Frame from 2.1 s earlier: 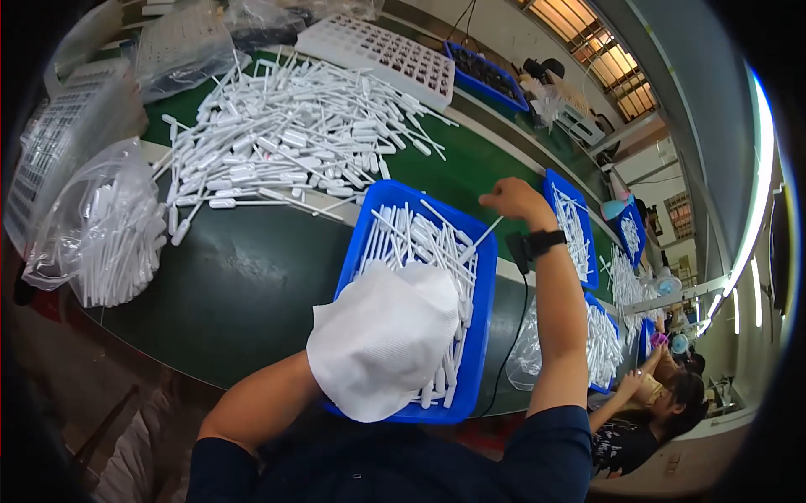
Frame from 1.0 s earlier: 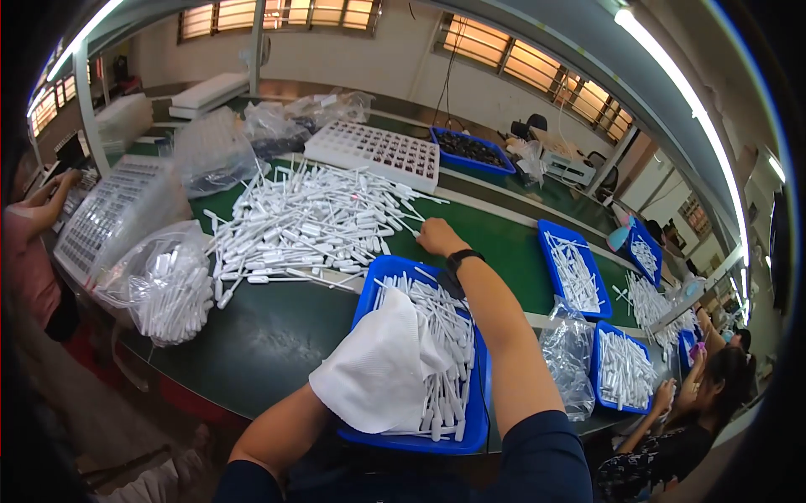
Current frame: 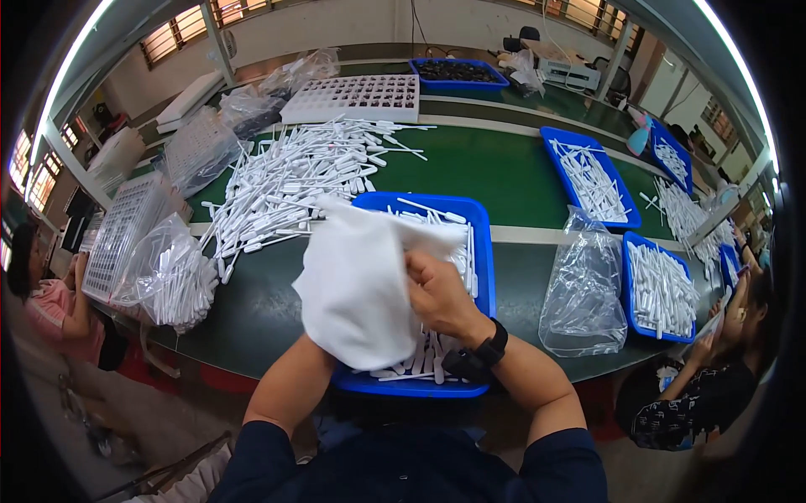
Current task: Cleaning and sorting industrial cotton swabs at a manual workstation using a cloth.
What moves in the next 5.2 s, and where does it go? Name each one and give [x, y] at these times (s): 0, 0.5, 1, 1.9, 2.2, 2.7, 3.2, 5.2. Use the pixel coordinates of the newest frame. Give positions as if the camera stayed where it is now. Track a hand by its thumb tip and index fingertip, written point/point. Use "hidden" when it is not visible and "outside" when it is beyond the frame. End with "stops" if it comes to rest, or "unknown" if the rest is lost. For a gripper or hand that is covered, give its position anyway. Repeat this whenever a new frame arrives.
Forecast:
white cleaning cloth: [359, 287] [379, 313] [379, 306] [377, 308] [377, 312] [370, 310] [376, 303] [365, 302]
white swab: [423, 201] [434, 239] [439, 243] [448, 237] [452, 244] hidden hidden hidden
left hand: [372, 264]/[366, 253] [433, 295]/[442, 261] [426, 276]/[438, 261] [418, 285]/[423, 265] [422, 294]/[433, 275] [416, 300]/[422, 282] [407, 290]/[407, 276] [405, 261]/[406, 250]
right hand: [389, 278]/[383, 272] [424, 236]/[415, 244] [444, 224]/[429, 236] [458, 217]/[441, 234] [464, 217]/[447, 235] [432, 196]/[437, 205] [355, 159]/[354, 157] [437, 224]/[424, 236]

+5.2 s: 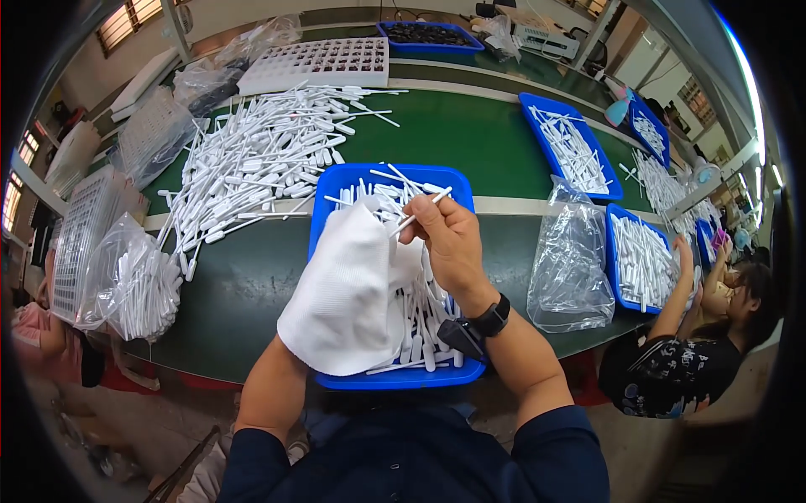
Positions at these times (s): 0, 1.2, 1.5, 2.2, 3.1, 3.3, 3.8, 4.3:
white swab: [419, 213] [409, 213] [407, 216] [420, 233] hidden hidden hidden hidden
white swab: [365, 114] [365, 114] [365, 114] [365, 114] [388, 115] [419, 133] [418, 233] hidden
left hand: [387, 244]/[387, 232] [363, 252]/[359, 237] [364, 245]/[362, 235] [400, 263]/[396, 251] [369, 272]/[364, 268] [361, 266]/[357, 258] [403, 277]/[408, 241] [415, 285]/[415, 259]
right hand: [419, 200]/[405, 213] [413, 204]/[399, 216] [413, 204]/[397, 215] [417, 203]/[404, 218] [420, 112]/[422, 102] [447, 116]/[447, 106] [443, 209]/[439, 198] [445, 212]/[442, 215]

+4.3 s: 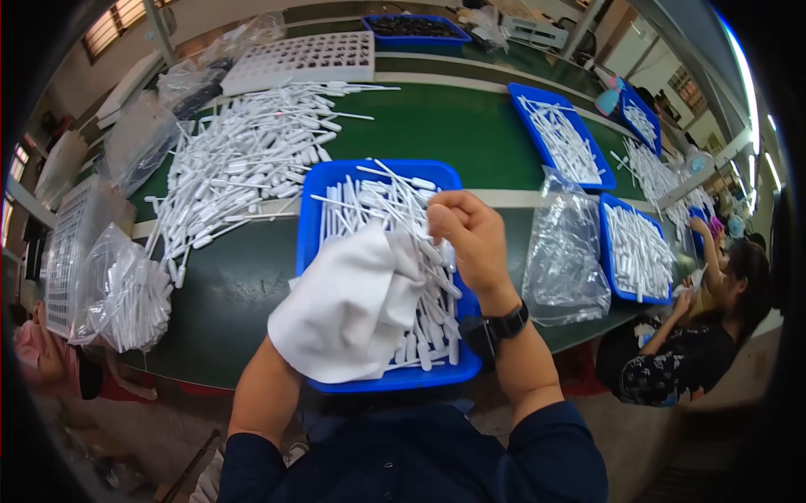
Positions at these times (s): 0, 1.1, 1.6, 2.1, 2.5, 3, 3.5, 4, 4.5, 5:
white cleaning cloth: [346, 306] [340, 293] [343, 308] [341, 312] [347, 300] [355, 307] [353, 306] [335, 293] [336, 292] [346, 282]
left hand: [412, 290]/[411, 264] [374, 270]/[368, 251] [389, 261]/[404, 270] [404, 307]/[410, 292] [355, 286]/[360, 279] [410, 269]/[417, 258] [412, 296]/[411, 262] [388, 305]/[389, 258] [376, 262]/[376, 232] [385, 266]/[376, 235]
right hand: [441, 213]/[437, 216] [389, 285]/[381, 287] [408, 256]/[405, 266] [430, 219]/[420, 234] [434, 215]/[414, 228] [428, 219]/[408, 230] [433, 220]/[412, 233] [406, 252]/[402, 237] [413, 289]/[406, 262] [408, 167]/[409, 162]

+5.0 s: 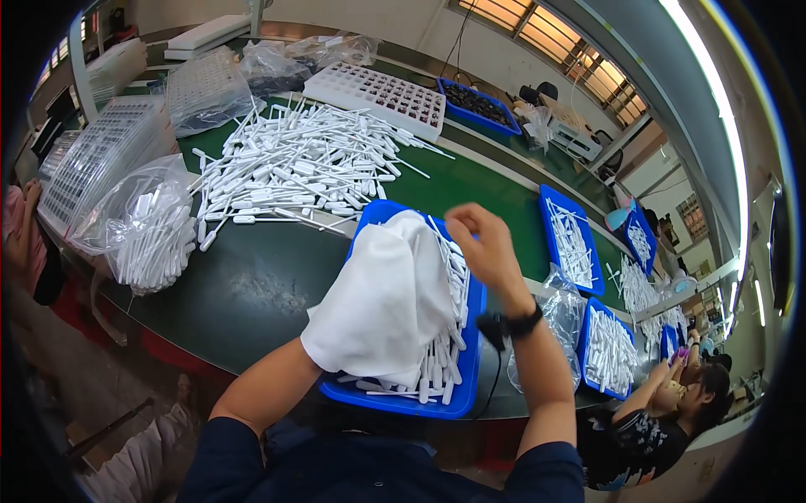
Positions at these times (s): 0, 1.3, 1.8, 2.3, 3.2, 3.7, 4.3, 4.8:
white cleaning cloth: [380, 302] [359, 293] [354, 293] [368, 308] [380, 311] [370, 318] [357, 299] [368, 296]
white swab: hidden [414, 287] [406, 296] [414, 228] [411, 214] [444, 244] [361, 224] [373, 248]
left hand: [419, 298]/[419, 270] [382, 278]/[376, 258] [398, 301]/[402, 275] [421, 309]/[435, 295] [422, 286]/[426, 271] [413, 278]/[427, 283] [384, 301]/[388, 283] [426, 284]/[427, 267]
right hand: [451, 224]/[451, 220] [400, 292]/[398, 279] [398, 306]/[394, 293] [431, 271]/[432, 258] [456, 269]/[459, 262] [444, 273]/[444, 260] [396, 295]/[399, 281] [378, 309]/[380, 301]

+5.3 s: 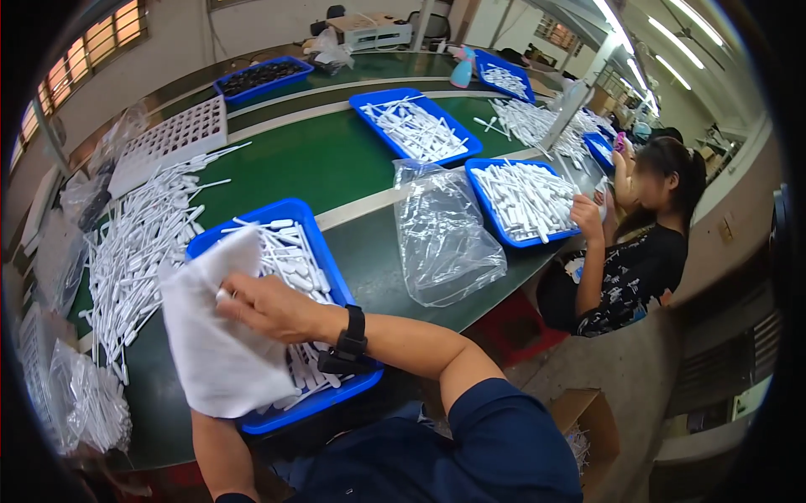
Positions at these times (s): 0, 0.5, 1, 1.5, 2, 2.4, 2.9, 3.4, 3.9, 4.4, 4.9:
white cleaning cloth: [217, 329] [233, 350] [214, 343] [234, 335] [245, 335] [216, 327] [243, 338] [242, 339] [237, 340] [252, 351] [240, 338]
white swab: [224, 296] [262, 261] hidden hidden hidden hidden hidden hidden hidden hidden hidden
white swab: hidden hidden hidden hidden [198, 258] [255, 303] [208, 244] [238, 247] [254, 253] [270, 260] [274, 314]
left hand: [267, 363]/[263, 333] [279, 327]/[266, 292] [245, 312]/[244, 314] [242, 282]/[252, 287] [243, 295]/[256, 284] [233, 306]/[213, 279] [277, 328]/[272, 303] [281, 335]/[271, 308] [298, 346]/[290, 287] [294, 333]/[284, 298] [262, 327]/[250, 298]
right hand: [237, 308]/[235, 295] [257, 277]/[259, 263] [217, 191]/[225, 188] [207, 182]/[217, 174] [251, 271]/[255, 276] [274, 310]/[279, 309] [269, 301]/[265, 284] [272, 288]/[268, 272] [280, 268]/[274, 252] [267, 275]/[267, 273] [267, 324]/[268, 318]

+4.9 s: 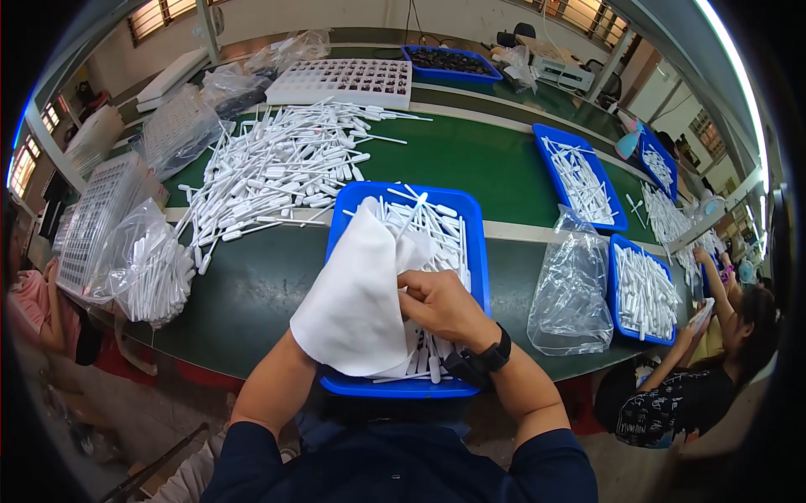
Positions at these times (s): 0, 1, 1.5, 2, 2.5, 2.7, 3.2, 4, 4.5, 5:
white cleaning cloth: [355, 296] [366, 295] [360, 300] [359, 296] [339, 279] [331, 279] [337, 281] [370, 292] [358, 272] [360, 279]
white swab: [403, 290] [402, 204] [406, 271] [404, 271] hidden hidden hidden hidden hidden hidden
white swab: hidden hidden hidden hidden hidden hidden hidden [392, 188] [386, 263] [415, 249]
left hand: [384, 296]/[383, 265] [419, 282]/[423, 248] [394, 280]/[399, 262] [396, 285]/[402, 270] [399, 289]/[331, 214] [389, 276]/[314, 207] [390, 270]/[336, 211] [398, 251]/[412, 263] [377, 269]/[371, 236] [401, 276]/[395, 224]
right hand: [393, 296]/[393, 290] [399, 283]/[386, 273] [399, 281]/[393, 283] [398, 281]/[394, 283] [450, 271]/[459, 268] [415, 201]/[421, 199] [370, 158]/[367, 156] [416, 259]/[408, 261] [400, 279]/[396, 276] [421, 260]/[418, 246]

